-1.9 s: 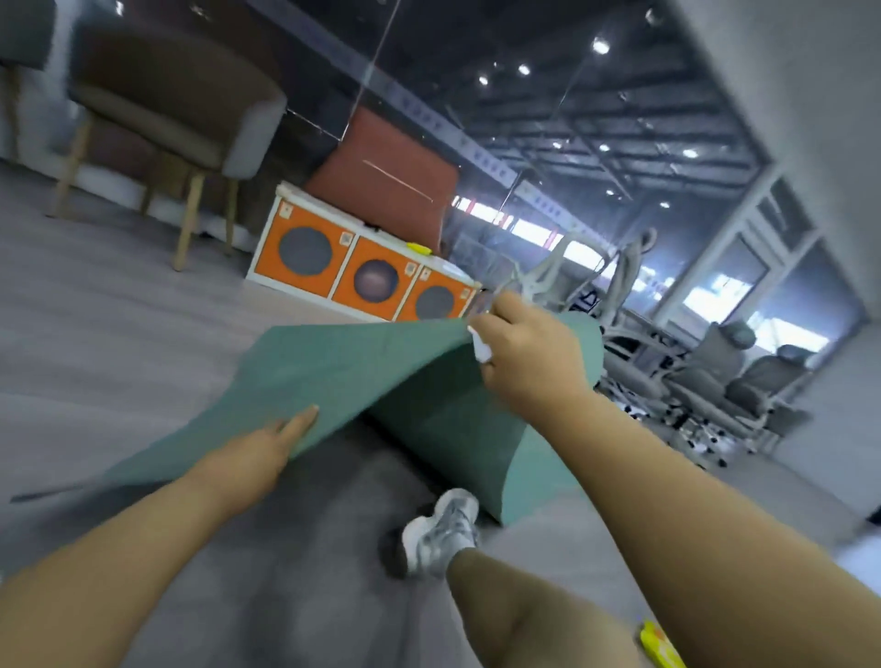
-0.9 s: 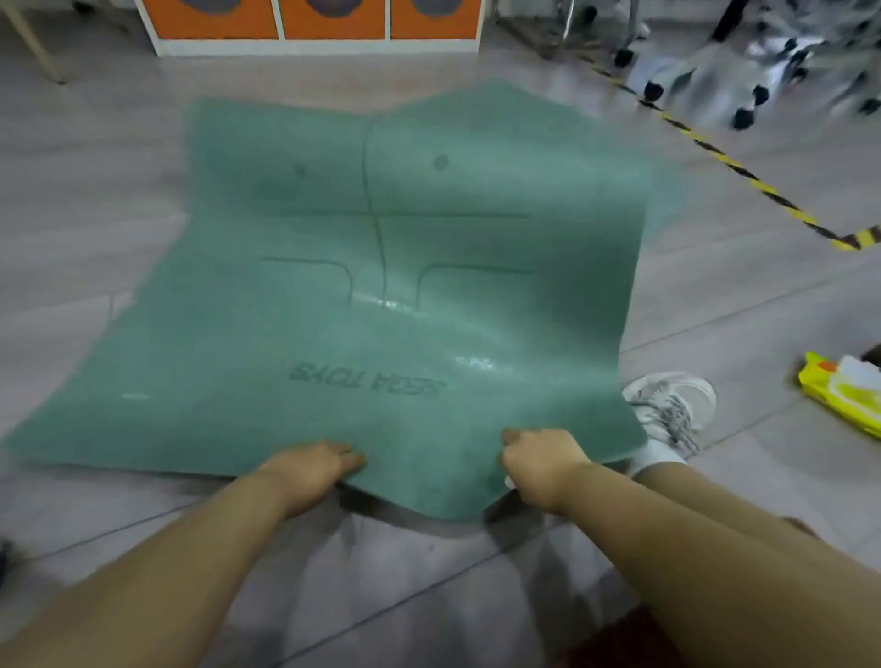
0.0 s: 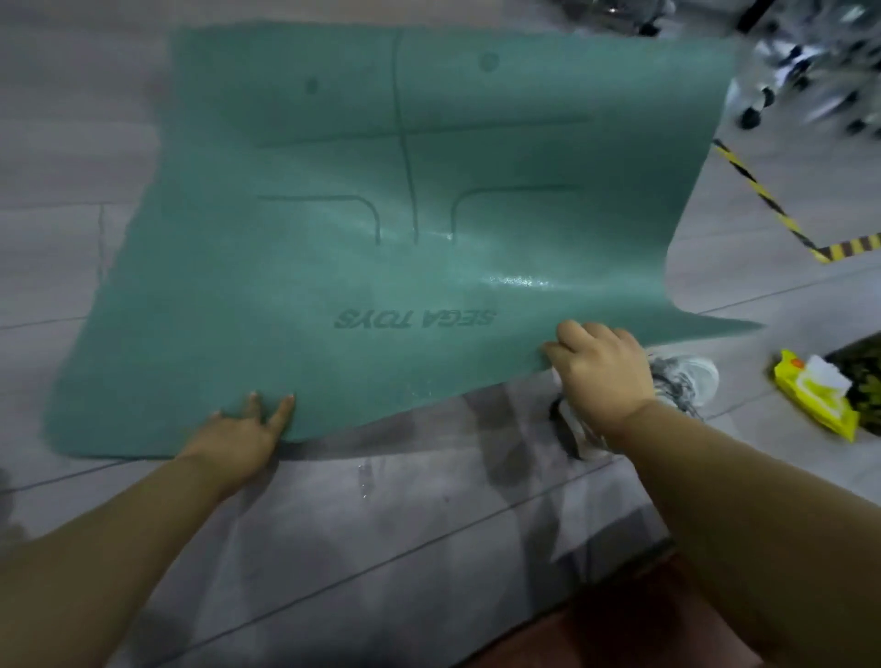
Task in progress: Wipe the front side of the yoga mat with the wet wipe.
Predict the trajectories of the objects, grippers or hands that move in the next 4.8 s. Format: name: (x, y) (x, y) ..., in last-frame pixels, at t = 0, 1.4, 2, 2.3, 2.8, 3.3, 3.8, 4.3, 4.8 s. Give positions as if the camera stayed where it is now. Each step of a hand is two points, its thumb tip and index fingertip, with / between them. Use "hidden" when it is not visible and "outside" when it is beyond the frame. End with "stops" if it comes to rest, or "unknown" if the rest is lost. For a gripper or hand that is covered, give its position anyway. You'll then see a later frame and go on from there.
green yoga mat: (399, 220) (464, 268) (481, 296) (491, 323) (493, 334) (463, 336) (423, 337) (401, 335) (397, 327)
white wet wipe: hidden (531, 438) (564, 440) (537, 463) (543, 458) (459, 454) (349, 434) (298, 444) (287, 431)
left hand: (249, 433)/(285, 389) (304, 456)/(276, 445) (309, 506)/(267, 469) (309, 500)/(266, 461) (296, 502)/(273, 455) (231, 559)/(226, 512) (218, 498)/(217, 458) (211, 464)/(225, 427) (183, 464)/(227, 405)
right hand: (567, 369)/(567, 374) (540, 444)/(533, 441) (572, 440)/(573, 440) (541, 469)/(543, 462) (550, 468)/(554, 458) (463, 460)/(456, 444) (358, 434)/(342, 425) (309, 444)/(289, 435) (295, 432)/(272, 422)

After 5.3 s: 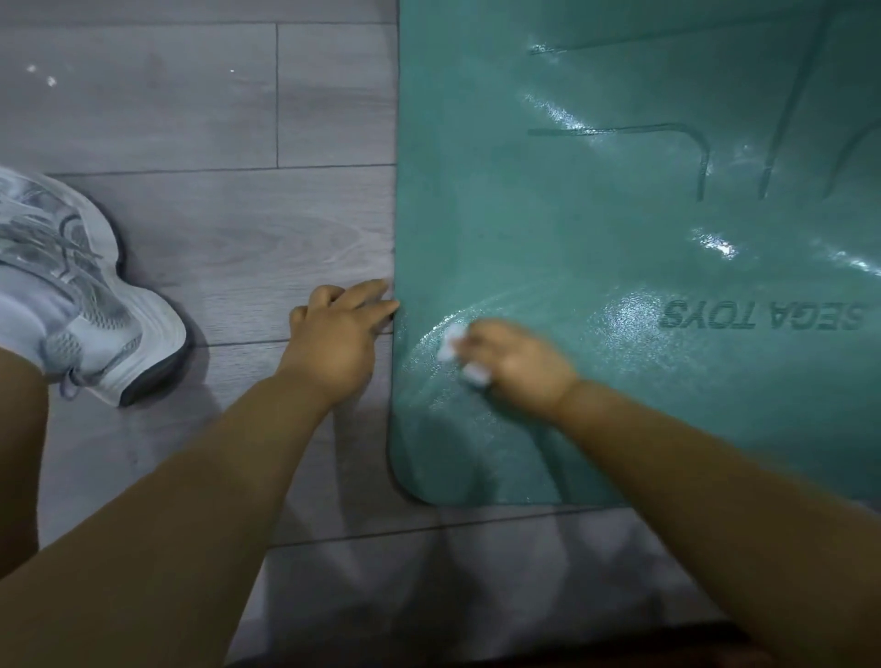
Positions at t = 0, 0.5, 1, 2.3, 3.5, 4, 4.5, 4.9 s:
green yoga mat: (640, 227) (697, 226) (747, 231) (717, 218) (685, 208) (683, 203) (637, 202) (626, 194)
white wet wipe: (461, 353) (574, 370) (611, 378) (806, 262) (694, 261) (620, 242) (501, 242) (382, 314)
left hand: (371, 318)/(398, 290) (456, 337)/(442, 319) (534, 317)/(517, 266) (509, 266)/(482, 216) (437, 281)/(428, 239) (408, 306)/(404, 271) (406, 229)/(411, 192) (395, 222)/(409, 194)
right hand: (470, 344)/(448, 340) (577, 375)/(561, 354) (623, 392)/(597, 373) (799, 272)/(791, 258) (698, 272)/(696, 239) (623, 249)/(615, 221) (502, 251)/(478, 231) (392, 319)/(383, 309)

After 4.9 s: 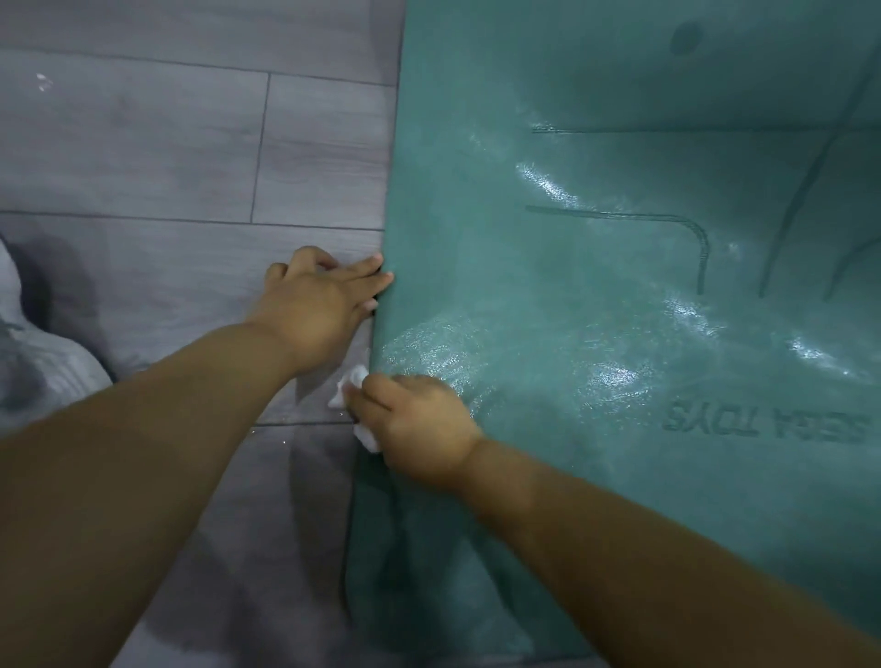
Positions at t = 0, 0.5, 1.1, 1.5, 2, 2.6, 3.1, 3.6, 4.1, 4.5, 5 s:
green yoga mat: (633, 289) (627, 272) (643, 251) (682, 237) (677, 251) (656, 239) (636, 223) (631, 230) (617, 211) (620, 190) (678, 222)
white wet wipe: (354, 401) (381, 319) (472, 311) (612, 276) (715, 268) (562, 227) (495, 236) (472, 284) (508, 195) (591, 189) (737, 242)
left hand: (378, 295)/(396, 264) (372, 279)/(395, 231) (405, 262)/(403, 226) (486, 274)/(469, 230) (502, 279)/(495, 238) (446, 270)/(420, 230) (357, 267)/(400, 219) (352, 256)/(399, 216) (406, 251)/(402, 200) (400, 237)/(402, 205) (494, 271)/(477, 219)
right hand: (365, 409)/(356, 392) (394, 325)/(382, 307) (485, 324)/(463, 307) (624, 286)/(613, 256) (713, 281)/(716, 265) (560, 234)/(559, 211) (492, 248)/(488, 215) (469, 303)/(451, 275) (507, 204)/(497, 185) (585, 204)/(572, 192) (728, 258)/(729, 235)

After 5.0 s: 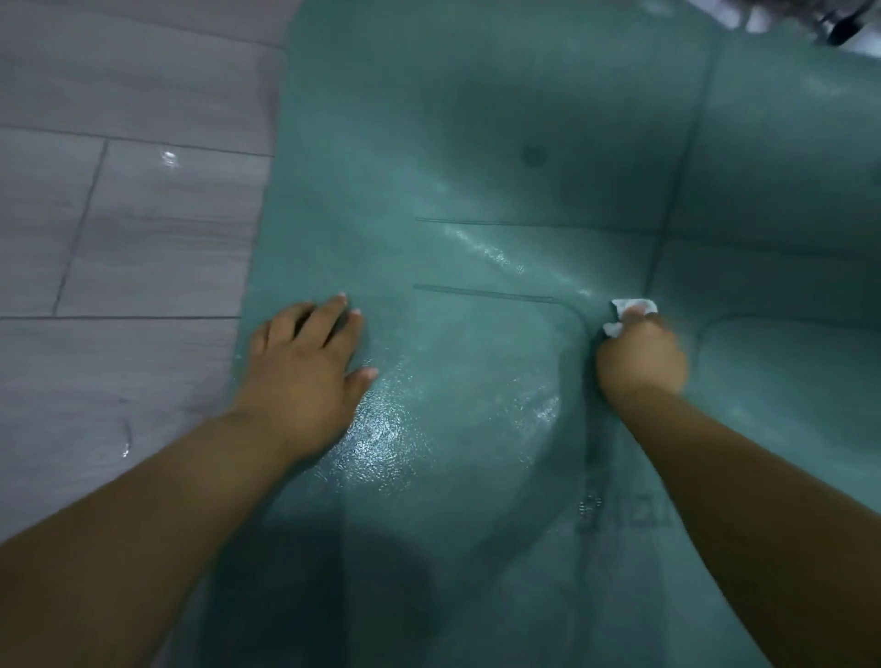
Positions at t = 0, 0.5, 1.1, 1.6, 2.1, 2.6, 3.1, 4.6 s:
green yoga mat: (564, 303) (597, 353) (651, 422) (680, 576) outside hidden hidden outside
white wet wipe: (629, 314) (514, 446) (512, 667) outside outside hidden hidden hidden
left hand: (376, 361)/(357, 300) (322, 390)/(276, 325) (273, 491)/(243, 446) (203, 663)/(279, 583) (267, 604)/(318, 528) unknown
right hand: (623, 330)/(622, 307) (520, 463)/(497, 441) outside/(526, 657) outside outside unknown

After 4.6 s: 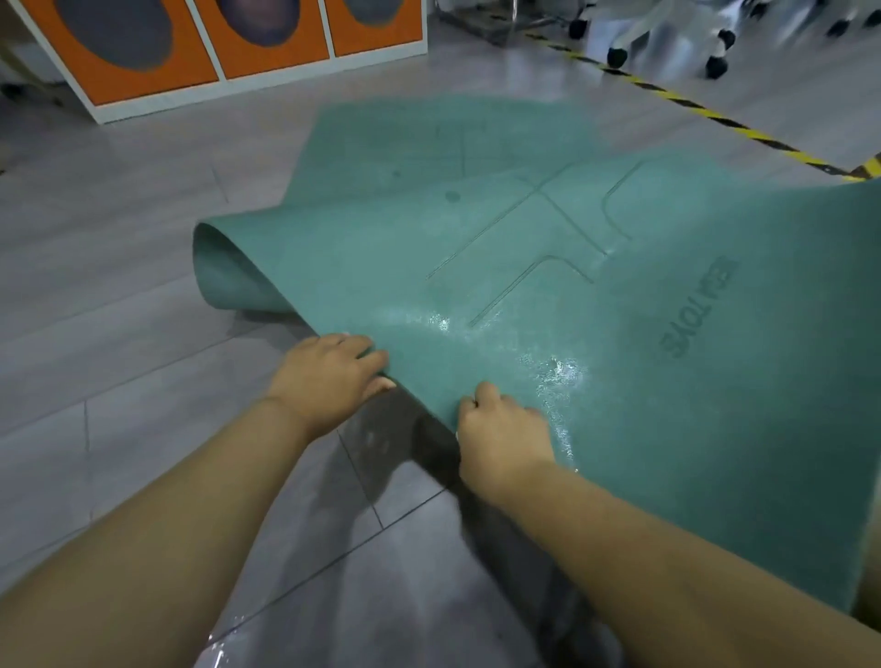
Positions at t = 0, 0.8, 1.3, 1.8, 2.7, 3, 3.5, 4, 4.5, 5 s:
green yoga mat: (551, 282) (626, 278) (581, 361) (508, 357) (496, 459) outside hidden outside hidden outside
white wet wipe: hidden hidden (734, 513) hidden hidden hidden hidden hidden hidden outside
left hand: (386, 387)/(363, 377) (482, 383)/(526, 334) (447, 532)/(471, 485) (325, 502)/(363, 429) outside unknown
right hand: (474, 438)/(471, 407) outside (759, 500)/(745, 480) (650, 471)/(625, 446) (694, 570)/(664, 536) outside outside outside outside outside/(391, 644)

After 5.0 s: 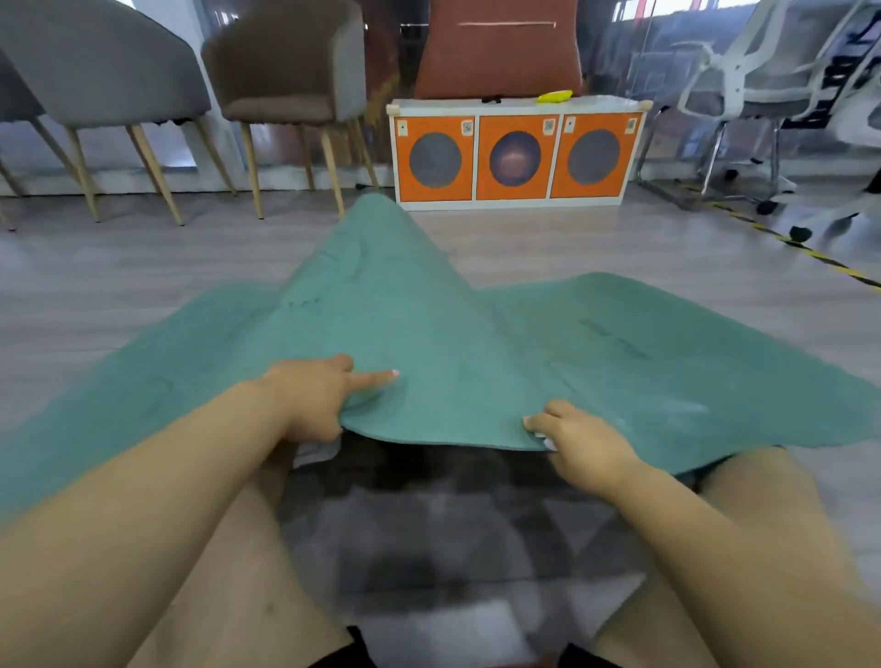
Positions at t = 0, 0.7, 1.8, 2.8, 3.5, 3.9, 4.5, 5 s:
green yoga mat: (413, 351) (453, 344) (549, 379) (562, 398) (554, 390) (551, 389) (554, 398) (554, 397)
white wet wipe: (548, 442) hidden (680, 470) (658, 408) (573, 393) (564, 402) (557, 437) (539, 459)
left hand: (340, 420)/(398, 369) (421, 455)/(450, 406) (507, 480)/(525, 480) (536, 433)/(530, 405) (538, 427)/(528, 401) (538, 428)/(528, 402) (530, 443)/(521, 408) (528, 443)/(520, 411)
right hand: (545, 435)/(524, 422) (592, 414)/(585, 404) (667, 496)/(665, 483) (657, 405)/(656, 408) (577, 396)/(577, 398) (566, 412)/(563, 408) (555, 445)/(551, 440) (546, 480)/(539, 457)

